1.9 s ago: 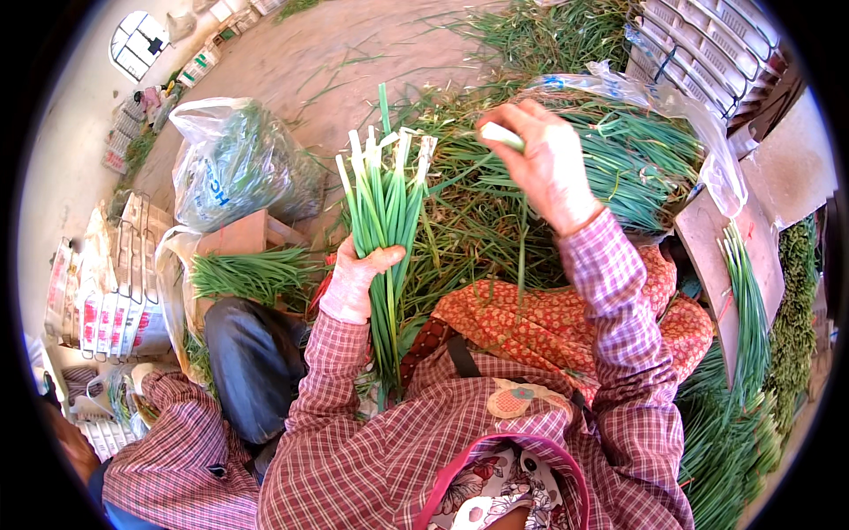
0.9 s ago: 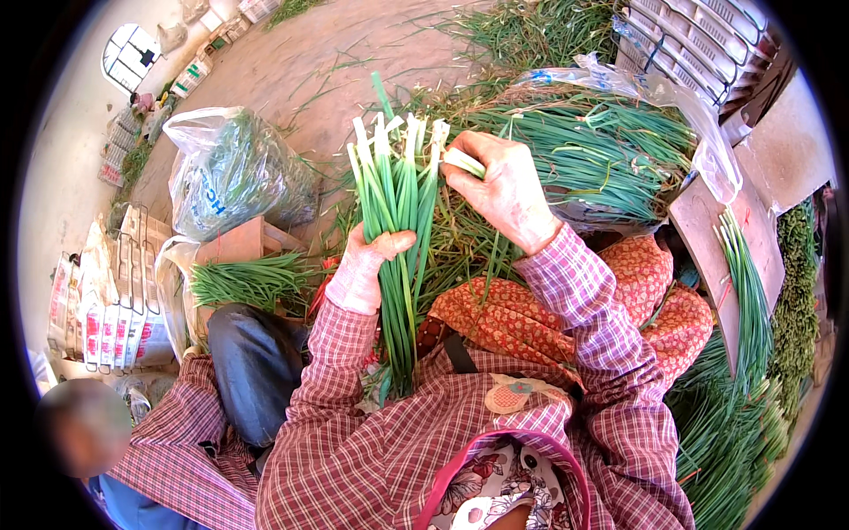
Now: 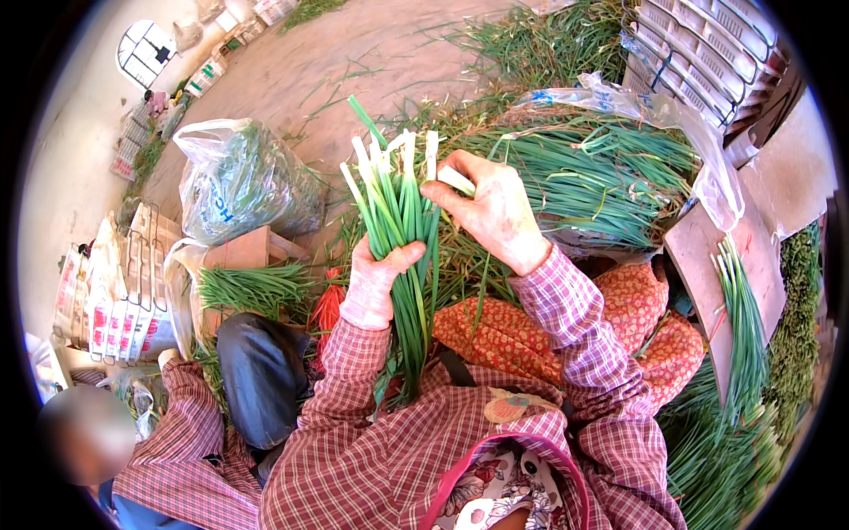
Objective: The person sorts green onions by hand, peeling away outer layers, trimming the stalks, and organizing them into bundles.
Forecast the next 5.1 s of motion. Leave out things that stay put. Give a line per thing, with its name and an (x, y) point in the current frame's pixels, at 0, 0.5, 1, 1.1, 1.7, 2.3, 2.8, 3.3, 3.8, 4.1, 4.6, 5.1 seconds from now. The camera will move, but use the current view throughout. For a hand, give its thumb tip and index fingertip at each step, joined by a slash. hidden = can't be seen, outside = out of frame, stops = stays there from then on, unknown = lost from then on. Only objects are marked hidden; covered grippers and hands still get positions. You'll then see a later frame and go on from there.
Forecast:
bunch of green onions: (398, 236) (359, 218) (391, 213) (403, 220) (406, 224) (383, 222) (385, 223) (374, 229) (380, 229) (373, 223) (387, 222) (376, 216)
bundle of peeled green onions: (487, 252) (552, 199) (507, 239) (495, 251) (536, 245) (522, 241) (506, 242) (494, 205) (467, 230) (465, 230) (481, 221) (471, 232)
left hand: (418, 246)/(410, 222) (352, 204)/(351, 191) (381, 212)/(400, 195) (388, 212)/(411, 194) (420, 230)/(415, 202) (384, 219)/(398, 211) (387, 230)/(403, 215) (378, 225)/(397, 208) (379, 221)/(397, 198) (374, 219)/(389, 200) (403, 227)/(411, 200) (391, 207)/(398, 192)
right hand: (431, 190)/(449, 180) (599, 127)/(593, 132) (439, 171)/(448, 133) (424, 185)/(433, 150) (466, 181)/(476, 184) (454, 166)/(471, 159) (420, 175)/(434, 148) (471, 124)/(471, 123) (417, 180)/(425, 166) (428, 170)/(431, 159) (440, 148)/(447, 141) (436, 165)/(445, 154)

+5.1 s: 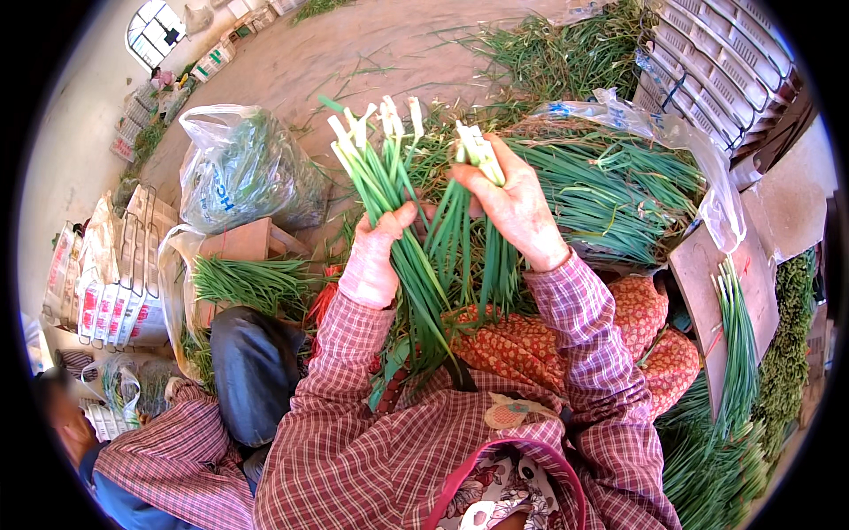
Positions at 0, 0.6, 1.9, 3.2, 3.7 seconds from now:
bunch of green onions: (393, 215) (407, 213) (377, 191) (345, 187) (422, 183)
bundle of peeled green onions: (491, 238) (489, 237) (495, 239) (552, 166) (496, 227)
left hand: (410, 207)/(416, 191) (428, 219)/(429, 196) (406, 195)/(399, 186) (376, 187)/(376, 177) (441, 199)/(439, 187)
right hand: (461, 167)/(469, 158) (436, 155)/(465, 137) (442, 163)/(466, 152) (596, 87)/(591, 91) (449, 144)/(465, 132)

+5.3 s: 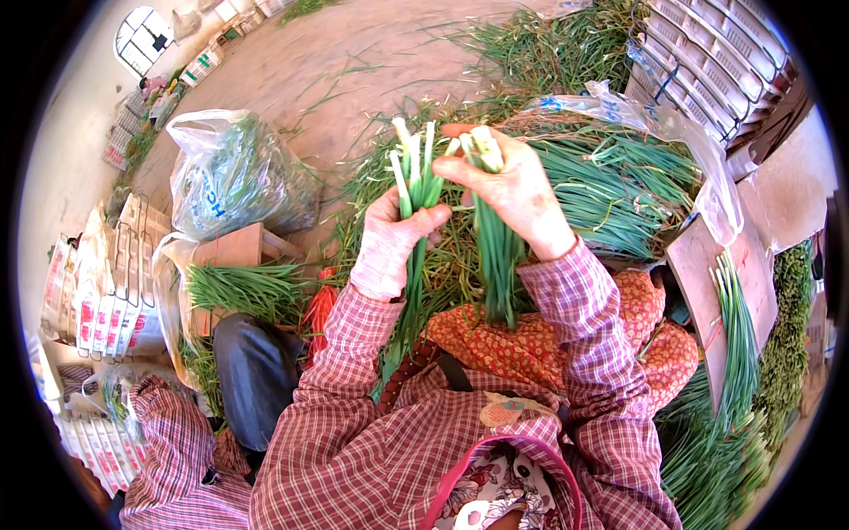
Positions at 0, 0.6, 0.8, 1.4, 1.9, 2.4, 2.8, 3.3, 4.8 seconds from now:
bunch of green onions: (418, 205) (424, 207) (410, 222) hidden hidden hidden hidden hidden hidden
bundle of peeled green onions: (496, 236) (491, 242) (503, 216) (479, 244) (565, 184) (634, 285) (554, 232) (389, 162) (743, 317)
left hand: (441, 209)/(432, 191) (447, 198)/(454, 194) (424, 186)/(437, 185) (444, 185)/(441, 163) (358, 270)/(350, 239) (385, 214)/(378, 164) (592, 240)/(578, 148) (281, 45)/(297, 8) (699, 285)/(708, 278)
right hand: (443, 163)/(453, 142) (445, 161)/(449, 159) (490, 133)/(492, 133) (437, 169)/(453, 155) (667, 97)/(654, 90) (734, 273)/(708, 267) (540, 128)/(542, 104) (450, 244)/(455, 165) (730, 316)/(752, 289)

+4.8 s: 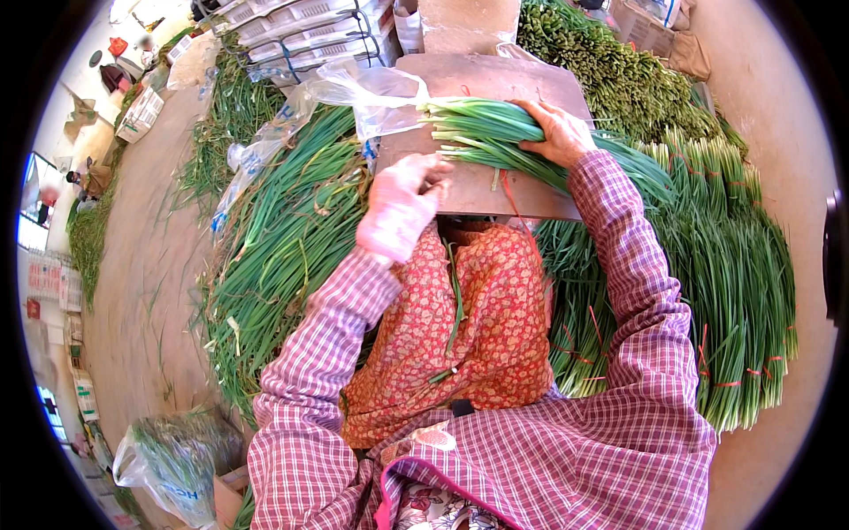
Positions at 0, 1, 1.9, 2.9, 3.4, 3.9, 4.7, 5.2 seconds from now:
single green onion: hidden hidden hidden (197, 333) (247, 232) (526, 66) hidden hidden
clear plastic bag with blue lettering: (338, 87) (338, 87) (338, 87) (338, 87) (338, 87) (338, 87) (337, 83) (340, 65)
left hand: (444, 184)/(444, 168) (210, 323)/(203, 314) (241, 288)/(226, 269) (192, 323)/(186, 307) (181, 338)/(175, 327) (280, 284)/(266, 253) (334, 140)/(320, 126) (359, 140)/(332, 117)
right hand: (523, 145)/(511, 102) (509, 166)/(508, 99) (267, 246)/(251, 232) (217, 283)/(212, 258) (234, 215)/(227, 205) (482, 55)/(474, 42) (340, 101)/(359, 92) (385, 42)/(399, 30)

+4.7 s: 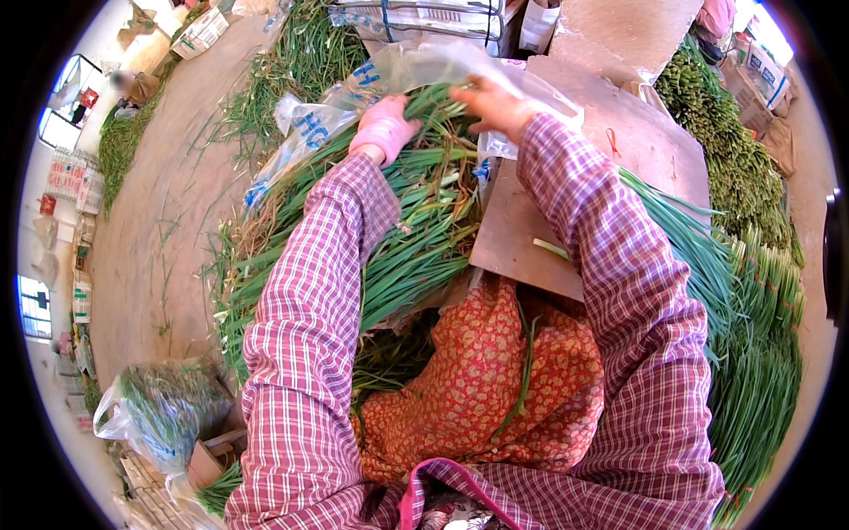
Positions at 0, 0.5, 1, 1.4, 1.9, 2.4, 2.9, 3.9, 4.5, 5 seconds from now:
clear plastic bag with blue lettering: (444, 60) (453, 39) (457, 29) (452, 36) (433, 62) stops
bunch of unpeeled green onions: (405, 117) (419, 115) (386, 115) (251, 148) (235, 155) (211, 175) (41, 296) (197, 429) (214, 458) (243, 436)
left hand: (420, 126)/(405, 101) (450, 135)/(421, 94) (408, 130)/(394, 102) (254, 170)/(247, 144) (250, 173)/(243, 146) (222, 151)/(208, 133) unknown
right hand: (449, 89)/(469, 80) (523, 32)/(538, 23) (537, 18)/(552, 9) (506, 43)/(523, 29) (279, 186)/(289, 83) (317, 258)/(305, 188) (355, 248)/(350, 197) (278, 464)/(244, 420) (208, 451)/(198, 402) (217, 336)/(227, 305)

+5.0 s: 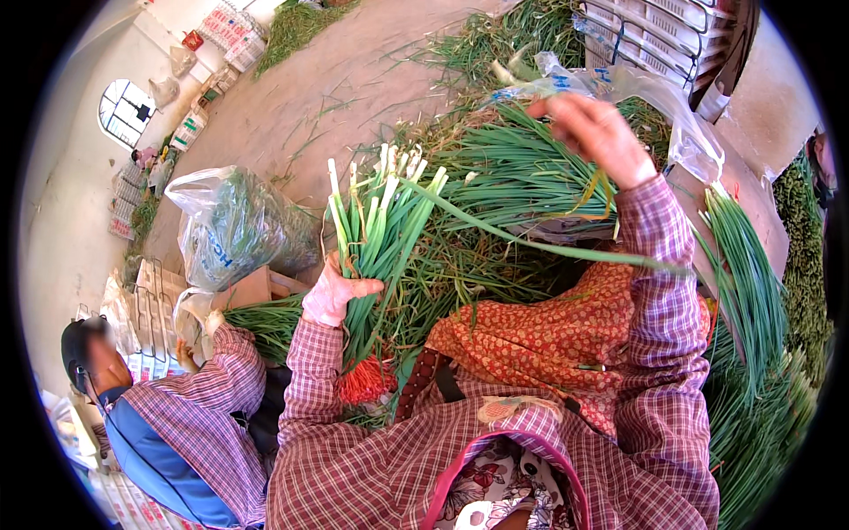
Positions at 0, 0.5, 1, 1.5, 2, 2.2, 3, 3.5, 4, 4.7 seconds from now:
bunch of unpeeled green onions: (378, 252) (387, 257) (370, 272) (371, 267) (382, 269) (372, 276) (373, 270) (397, 262) (399, 270) (395, 276)
small bunch of peeled green onions: hidden hidden hidden hidden (427, 234) (489, 164) (575, 151) (456, 248) (470, 251) (455, 271)
left hand: (384, 283)/(374, 241) (394, 290)/(390, 251) (379, 302)/(365, 266) (384, 300)/(372, 262) (390, 306)/(382, 270) (382, 305)/(382, 276) (392, 298)/(388, 264) (409, 285)/(404, 254) (406, 299)/(405, 268) (412, 301)/(401, 266)
right hand: (547, 108)/(535, 110) (437, 194)/(448, 177) (539, 117)/(549, 114) (446, 179)/(462, 182) (431, 166)/(437, 175) (587, 67)/(568, 69) (653, 66)/(630, 67) (402, 210)/(414, 199) (436, 209)/(439, 196) (423, 223)/(432, 214)

